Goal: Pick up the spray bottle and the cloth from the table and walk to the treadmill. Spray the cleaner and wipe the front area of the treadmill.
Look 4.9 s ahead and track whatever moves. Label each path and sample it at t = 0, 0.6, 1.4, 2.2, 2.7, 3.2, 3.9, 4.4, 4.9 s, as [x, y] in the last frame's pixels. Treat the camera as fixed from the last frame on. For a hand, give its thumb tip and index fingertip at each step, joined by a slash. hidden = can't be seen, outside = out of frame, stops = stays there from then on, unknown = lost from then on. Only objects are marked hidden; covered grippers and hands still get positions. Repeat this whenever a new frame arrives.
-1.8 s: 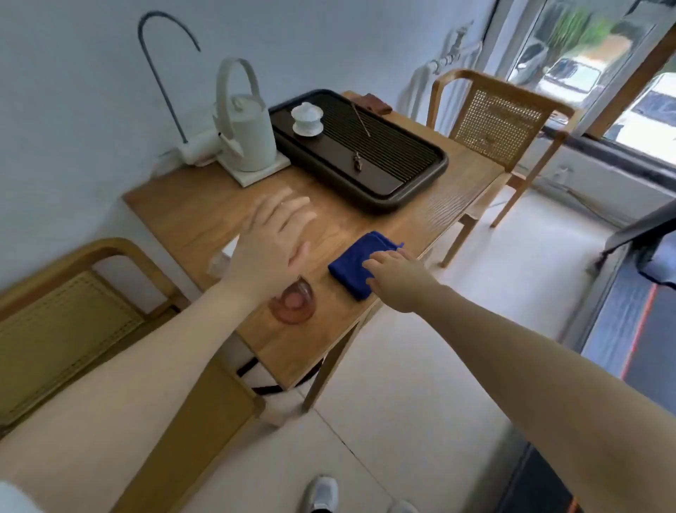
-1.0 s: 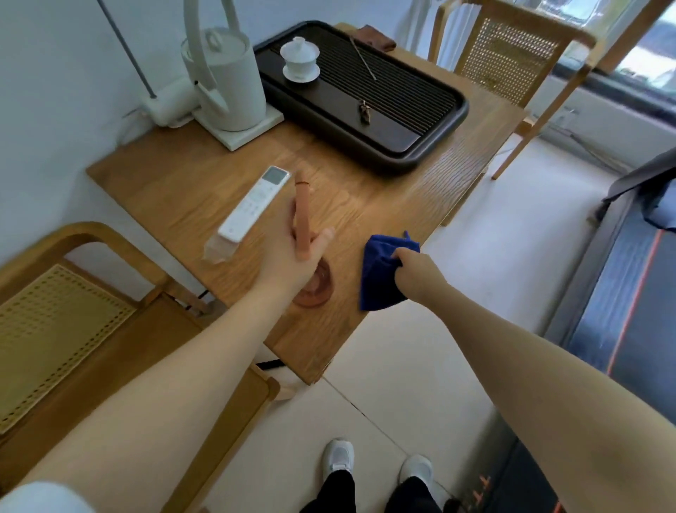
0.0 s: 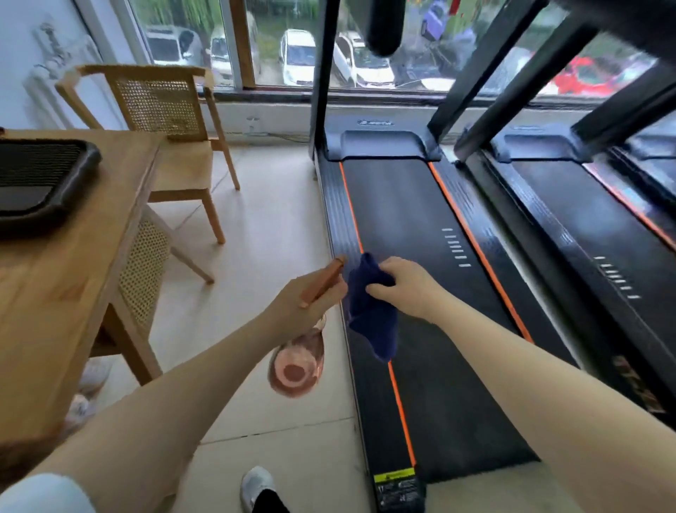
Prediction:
pink translucent spray bottle: [303, 344] [494, 467] [505, 328] [486, 147] [417, 149] [397, 136] [378, 155] [371, 173] [386, 177]
blue cloth: [371, 307] [541, 383] [510, 311] [516, 154] [445, 159] [429, 141] [406, 153] [405, 153] [419, 156]
left hand: [340, 283]/[348, 270] [525, 399]/[527, 365] [525, 267]/[538, 269] [480, 121]/[486, 119] [417, 138]/[420, 131] [398, 126]/[398, 126] [379, 146]/[378, 147] [374, 162]/[374, 164] [396, 164]/[392, 164]
right hand: [371, 286]/[379, 288] [552, 359]/[529, 345] [499, 311]/[505, 273] [520, 139]/[514, 130] [444, 158]/[442, 151] [427, 136]/[426, 131] [405, 148]/[400, 146] [404, 150]/[400, 148] [420, 153]/[415, 151]

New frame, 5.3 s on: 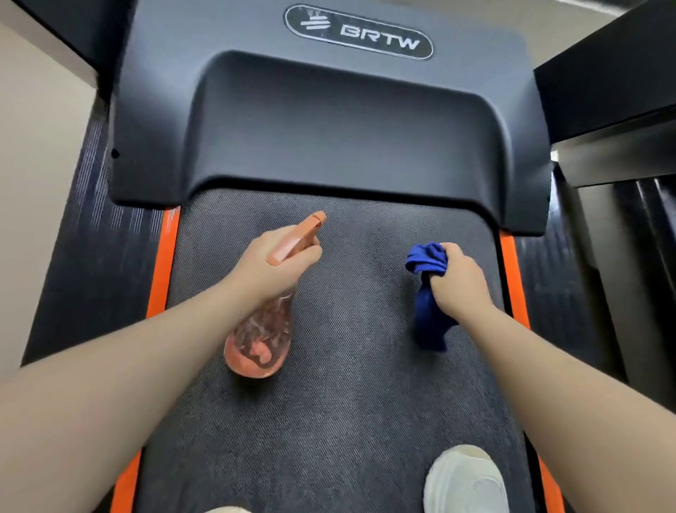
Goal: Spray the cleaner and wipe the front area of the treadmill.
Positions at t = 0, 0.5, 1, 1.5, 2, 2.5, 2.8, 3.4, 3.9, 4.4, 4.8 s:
pink translucent spray bottle: [269, 312] [291, 287] [311, 264] [342, 272] [352, 287] [357, 289] [355, 287] [285, 295] [229, 316] [202, 308] [171, 301]
blue cloth: [428, 293] [344, 250] [342, 254] [391, 254] [453, 248] [464, 256] [389, 246] [356, 257] [304, 266] [248, 267] [236, 243]
right hand: [437, 274]/[434, 248] [341, 260]/[335, 226] [350, 254]/[327, 225] [398, 243]/[378, 217] [471, 234]/[454, 208] [481, 239]/[473, 211] [392, 249]/[386, 217] [361, 243]/[341, 214] [310, 256]/[288, 237] [255, 269]/[236, 239] [245, 253]/[239, 220]

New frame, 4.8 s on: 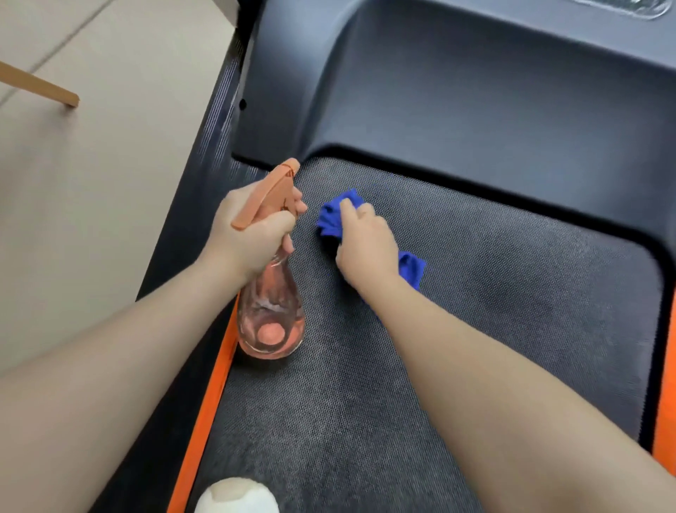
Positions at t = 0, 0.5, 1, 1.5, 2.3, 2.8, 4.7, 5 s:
pink translucent spray bottle: [270, 280] [252, 267] [247, 265] [246, 268] [245, 272] [258, 274] hidden [246, 307]
blue cloth: [338, 222] [334, 200] [310, 239] [297, 226] [337, 214] [340, 206] [326, 201] [310, 227]
left hand: [285, 223]/[303, 199] [255, 211]/[267, 196] [244, 211]/[257, 195] [243, 210]/[254, 195] [243, 214]/[253, 202] [266, 214]/[277, 199] unknown
right hand: [345, 235]/[346, 197] [336, 206]/[339, 179] [305, 216]/[295, 196] [297, 226]/[284, 204] [343, 182]/[336, 162] [344, 168]/[336, 158] [331, 178]/[320, 167] [314, 217]/[288, 204]

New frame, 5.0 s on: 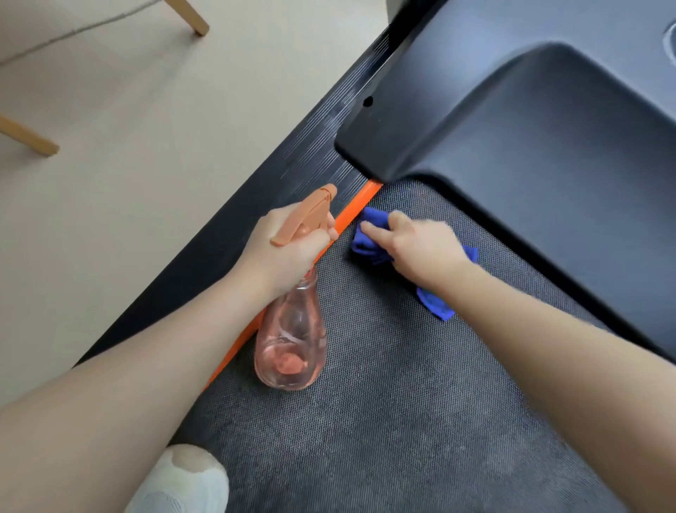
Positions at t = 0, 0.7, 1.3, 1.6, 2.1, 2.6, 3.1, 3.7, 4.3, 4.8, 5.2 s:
pink translucent spray bottle: [296, 303] [298, 299] [287, 309] [277, 291] [235, 316] [218, 296] [230, 325] [311, 394] [297, 364] [279, 335] [271, 332]
blue cloth: [377, 243] [372, 238] [360, 273] [379, 260] [352, 191] [240, 228] [278, 237] [528, 320] [403, 305] [372, 293] [389, 238]
left hand: [334, 229]/[343, 223] [331, 235]/[340, 232] [307, 244]/[321, 235] [297, 219]/[301, 214] [258, 234]/[266, 222] [203, 201]/[208, 209] [241, 238]/[238, 240] [388, 340]/[362, 344] [366, 310]/[353, 311] [326, 271]/[313, 279] [315, 265]/[304, 273]
right hand: [386, 236]/[366, 211] [387, 241]/[382, 223] [362, 281]/[353, 258] [385, 228]/[374, 220] [354, 158]/[348, 124] [237, 242]/[224, 218] [289, 250]/[258, 221] [549, 310]/[551, 323] [405, 320]/[403, 278] [383, 302]/[370, 262] [397, 249]/[396, 228]

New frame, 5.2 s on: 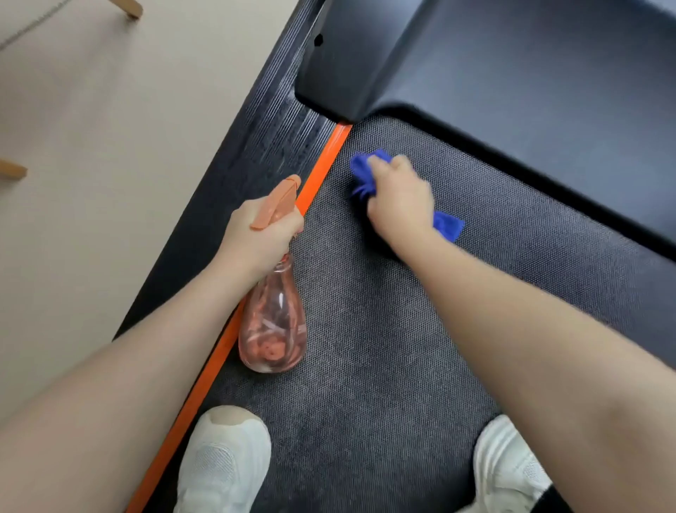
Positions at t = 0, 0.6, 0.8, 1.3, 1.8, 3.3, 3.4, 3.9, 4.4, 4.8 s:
pink translucent spray bottle: [275, 288] [264, 287] [273, 289] [283, 280] [282, 281] [423, 338] [431, 343] [489, 377] [506, 383] [426, 386]
blue cloth: [369, 180] [319, 244] [378, 190] [433, 208] [428, 240] [515, 290] [462, 334] [526, 354] [541, 338] [525, 310]
left hand: [302, 216]/[294, 228] [292, 221]/[294, 222] [315, 227]/[320, 226] [330, 220]/[336, 218] [330, 222]/[340, 215] [466, 296]/[491, 286] [473, 303]/[498, 292] [536, 341]/[569, 323] [545, 345]/[570, 328] [476, 339]/[492, 313]
right hand: [379, 189]/[374, 169] [333, 259]/[317, 238] [388, 188]/[378, 171] [445, 209]/[441, 172] [434, 253]/[441, 210] [519, 310]/[522, 265] [469, 344]/[457, 299] [533, 364]/[524, 318] [543, 354]/[544, 307] [540, 291]/[539, 253]

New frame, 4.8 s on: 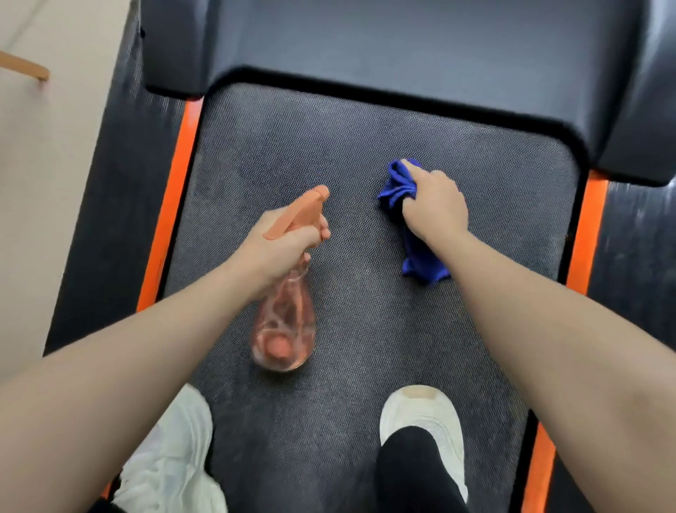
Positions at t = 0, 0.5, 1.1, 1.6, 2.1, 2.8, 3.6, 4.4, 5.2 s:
pink translucent spray bottle: [289, 292] [340, 324] [372, 301] [346, 283] [327, 278] [308, 273] [287, 270] [333, 296] [413, 314]
blue cloth: [407, 217] [535, 229] [501, 256] [479, 235] [468, 229] [344, 249] [402, 191] [462, 264] [564, 287]
left hand: [319, 237]/[336, 214] [414, 284]/[403, 288] [431, 249]/[424, 252] [406, 230]/[403, 230] [381, 219]/[382, 218] [341, 211]/[343, 210] [320, 208]/[321, 208] [408, 256]/[403, 252] [507, 281]/[496, 272]
right hand: [409, 194]/[402, 161] [565, 209]/[547, 206] [504, 249]/[523, 214] [485, 235]/[492, 198] [474, 230]/[485, 193] [354, 252]/[343, 224] [416, 196]/[404, 164] [481, 271]/[462, 246] [603, 283]/[587, 261]

